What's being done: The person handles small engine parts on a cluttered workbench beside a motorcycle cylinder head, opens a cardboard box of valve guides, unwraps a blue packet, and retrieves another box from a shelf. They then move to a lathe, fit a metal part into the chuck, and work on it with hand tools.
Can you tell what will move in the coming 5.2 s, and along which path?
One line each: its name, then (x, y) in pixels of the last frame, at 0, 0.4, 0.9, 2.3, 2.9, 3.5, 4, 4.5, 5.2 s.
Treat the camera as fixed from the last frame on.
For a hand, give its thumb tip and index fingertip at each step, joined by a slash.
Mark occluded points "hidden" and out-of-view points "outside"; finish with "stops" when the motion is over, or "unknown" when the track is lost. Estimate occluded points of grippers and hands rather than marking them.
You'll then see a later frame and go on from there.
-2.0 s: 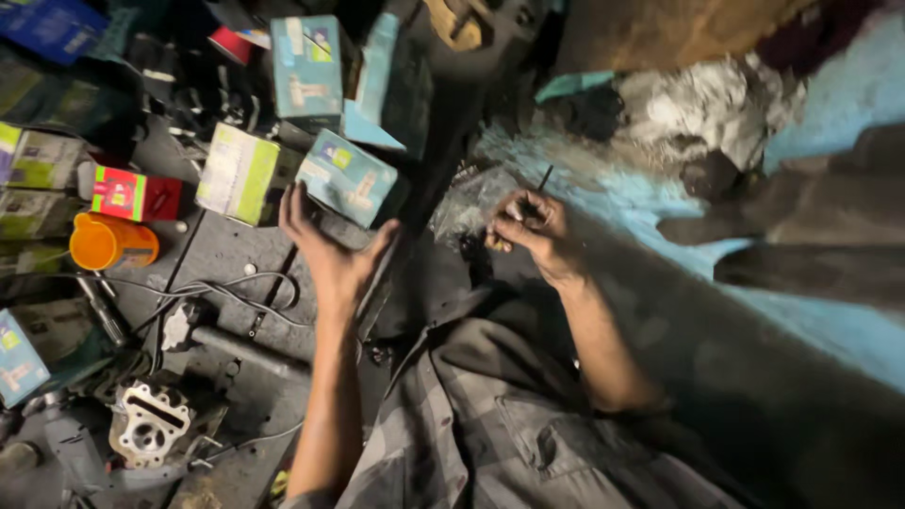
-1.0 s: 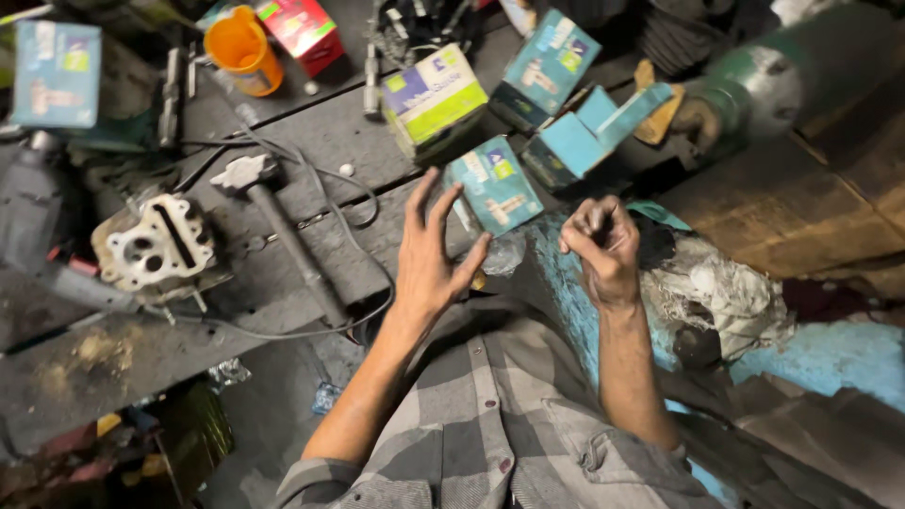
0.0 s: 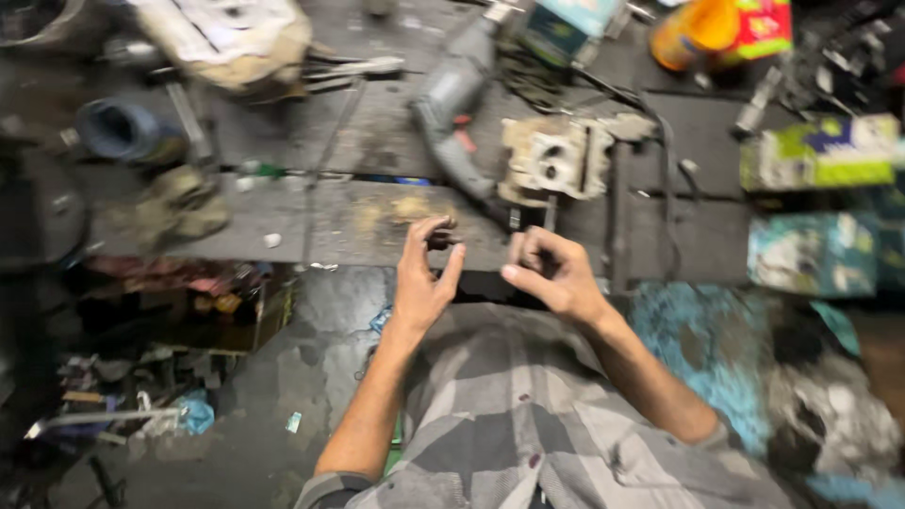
thin metal valve rod: (549, 221) (585, 207) (647, 184) (660, 260) (753, 281) hidden hidden hidden outside
teal parts box with flap lid: (903, 247) (903, 247) (903, 247) (903, 247) (903, 247) (903, 247) outside (876, 235) (874, 237)
small metal valve guide: (441, 238) (400, 225) hidden hidden hidden hidden hidden hidden hidden
left hand: (461, 246)/(447, 217) (416, 221)/(404, 195) (492, 223)/(476, 167) (536, 209)/(558, 117) (544, 211)/(559, 130) (835, 213)/(868, 181) (869, 235)/outside (851, 258)/(897, 223) (845, 210)/(890, 160)
right hand: (509, 272)/(540, 268) (515, 237)/(543, 241) (559, 251)/(588, 141) (600, 260)/(599, 247) (694, 275)/(696, 254) outside outside (884, 242)/outside outside

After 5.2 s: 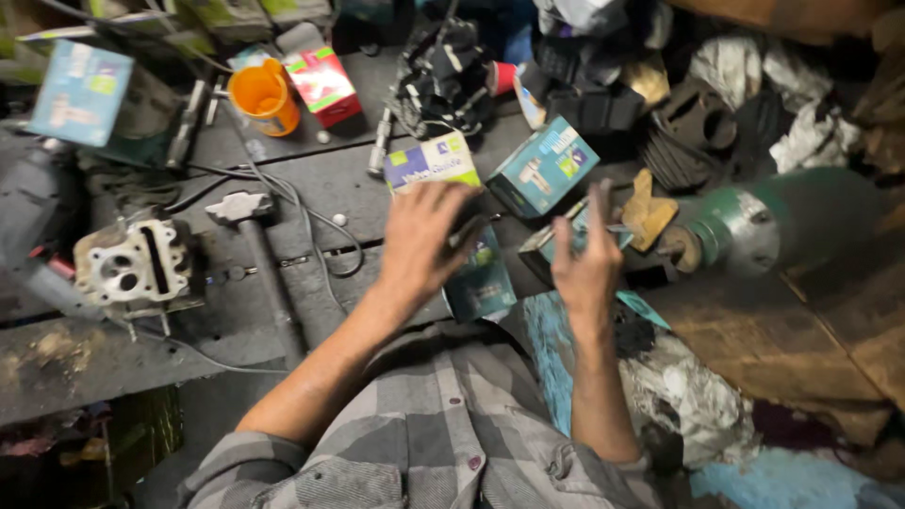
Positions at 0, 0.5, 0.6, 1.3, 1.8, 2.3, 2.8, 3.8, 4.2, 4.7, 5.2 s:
thin metal valve rod: (617, 229) (579, 239) (551, 228) (140, 465) (188, 353) (204, 321) (202, 300) (200, 260) (238, 217) (224, 227) (228, 234)
teal parts box with flap lid: (568, 238) (598, 238) stops
small metal valve guide: hidden hidden hidden (131, 336) outside hidden hidden (4, 365) (19, 362) (37, 357) (55, 352)
left hand: (478, 234)/(471, 181) (451, 220)/(396, 146) (414, 228)/(371, 159) (150, 341)/(134, 319) (32, 363)/(1, 344) (71, 358)/(47, 337) (158, 323)/(128, 275) (23, 348)/(12, 325) (17, 342)/outside (49, 341)/(16, 310) (84, 338)/(63, 308)
right hand: (560, 220)/(596, 184) (520, 237)/(519, 202) (496, 240)/(491, 205) outside (169, 413)/(167, 388) (183, 344)/(216, 368) (136, 363)/(158, 410) (204, 257)/(205, 261) (243, 217)/(249, 210) (231, 224)/(231, 228) (246, 236)/(241, 256)

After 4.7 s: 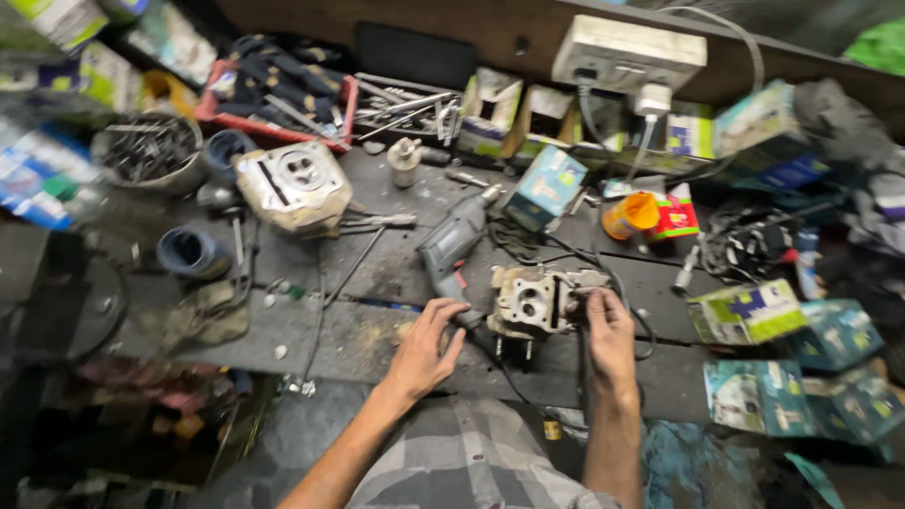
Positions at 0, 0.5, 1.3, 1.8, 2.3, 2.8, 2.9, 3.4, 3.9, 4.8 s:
thin metal valve rod: (580, 293) (584, 300) (591, 316) (592, 309) (596, 319) (598, 310) (598, 307) (573, 306) (564, 307) (548, 309)
small metal valve guide: (449, 342) (463, 343) (462, 356) (468, 354) (469, 356) (475, 350) (476, 351) (465, 350) hidden hidden
left hand: (462, 334)/(464, 305) (480, 340)/(490, 314) (474, 354)/(496, 342) (480, 353)/(500, 343) (482, 354)/(501, 344) (491, 350)/(503, 324) (490, 352)/(505, 327) (480, 347)/(491, 322) (464, 337)/(475, 292) (442, 309)/(455, 269)
right hand: (595, 294)/(579, 295) (606, 306)/(584, 318) (602, 321)/(589, 324) (593, 331)/(588, 326) (603, 338)/(597, 333) (606, 330)/(609, 324) (606, 329)/(608, 323) (576, 315)/(578, 311) (461, 356)/(459, 355) (573, 317)/(566, 317)

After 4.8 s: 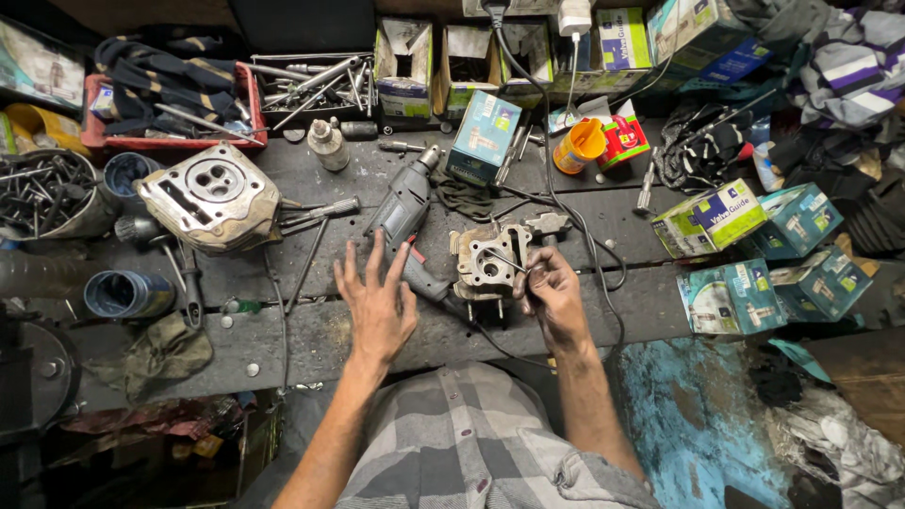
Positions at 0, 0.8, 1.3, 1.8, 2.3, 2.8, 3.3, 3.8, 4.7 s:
thin metal valve rod: (509, 263) (495, 247) (487, 234) (422, 264) (356, 294) (365, 300) (410, 305) (554, 333) (781, 377)
left hand: (404, 288)/(405, 244) (398, 289)/(410, 268) (356, 288)/(367, 270) (331, 326)/(337, 305) (298, 354)/(302, 334) (325, 344)/(334, 328) (375, 355)/(390, 336) (429, 382)/(471, 382) (670, 339)/(660, 272)
right hand: (535, 266)/(529, 267) (520, 247)/(510, 255) (535, 241)/(516, 249) (433, 320)/(416, 326) (376, 357)/(389, 329) (380, 357)/(392, 337) (388, 355)/(418, 351) (497, 369)/(506, 377) (718, 354)/(763, 330)

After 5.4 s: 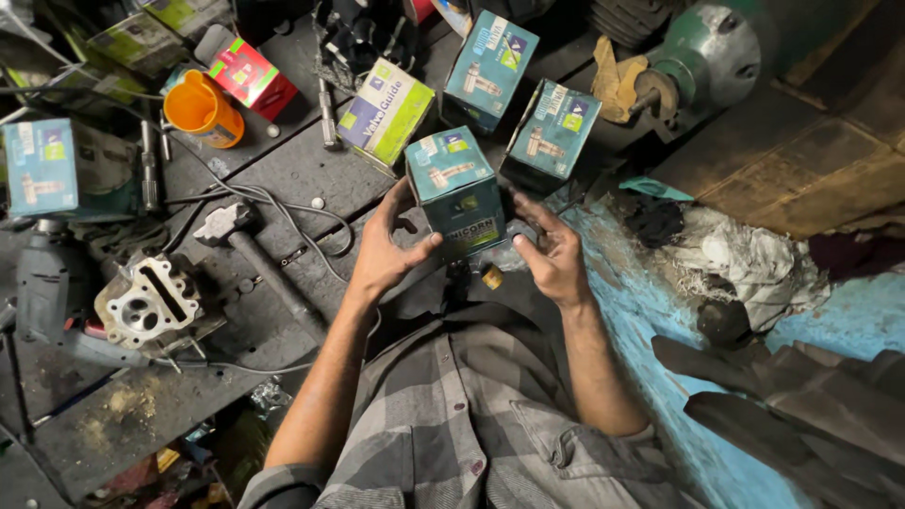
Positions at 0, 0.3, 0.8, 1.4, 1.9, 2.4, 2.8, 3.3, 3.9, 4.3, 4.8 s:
teal Unicorn parts box: (455, 191) (460, 185) (440, 192) (440, 192) (440, 192) (440, 192) (440, 192) (440, 192) (440, 192) (462, 175) (477, 226)
left hand: (438, 240)/(406, 177) (454, 244)/(420, 184) (368, 300)/(355, 268) (149, 432)/(137, 413) (97, 435)/(12, 430) (53, 426)/outside (70, 434)/outside (105, 436)/(39, 439) (163, 407)/(129, 400) (165, 420)/(136, 413) (155, 410)/(126, 398)
right hand: (517, 239)/(517, 200) (534, 227)/(534, 189) (435, 222)/(426, 195) (190, 353)/(184, 357) (124, 475)/(115, 466) (117, 444)/(122, 441) (129, 431)/(139, 439) (134, 364)/(136, 394) (256, 321)/(246, 263) (437, 196)/(510, 149) (451, 241)/(521, 220)

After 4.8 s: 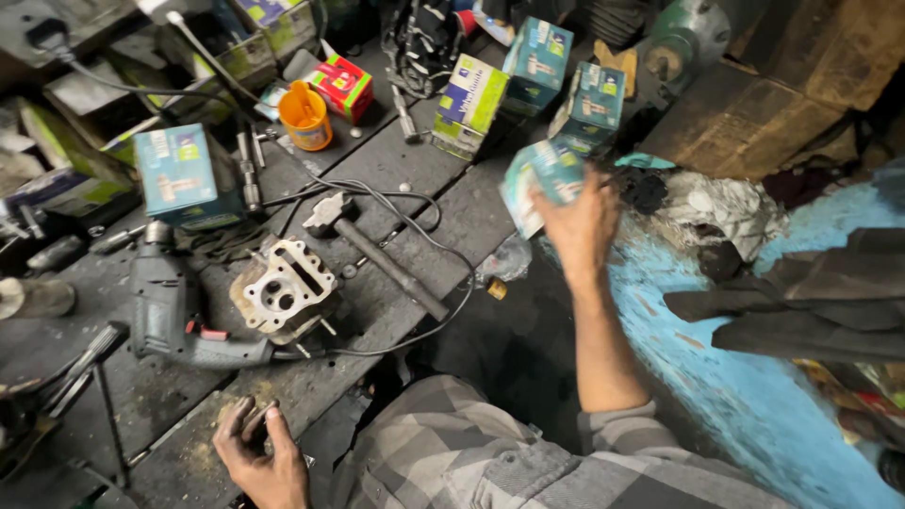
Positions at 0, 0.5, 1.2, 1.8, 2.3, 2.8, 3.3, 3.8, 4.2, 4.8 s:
thin metal valve rod: hidden (570, 154) (339, 239) (328, 235) (301, 223) (308, 209) (294, 196) (287, 187) (285, 195) (282, 206)
teal Unicorn parts box: (546, 184) (547, 149) (545, 158) (545, 158) (545, 158) (545, 158) (545, 158) hidden hidden hidden
small metal valve guide: (257, 421) (241, 455) (236, 482) (227, 462) hidden hidden hidden hidden hidden hidden
left hand: (272, 412)/(241, 404) (253, 436)/(232, 431) (250, 466)/(236, 462) (240, 448)/(228, 440) (251, 428)/(243, 417) (254, 423)/(253, 411) (249, 434)/(245, 420) (248, 450)/(244, 436) (259, 457)/(256, 443) (287, 456)/(282, 447)
right hand: (533, 195)/(587, 167) (503, 156)/(535, 124) (306, 286)/(290, 242) (281, 285)/(283, 220) (262, 266)/(263, 204) (279, 233)/(265, 205) (253, 248)/(246, 183) (287, 245)/(257, 182) (288, 244)/(257, 192) (268, 251)/(249, 197)

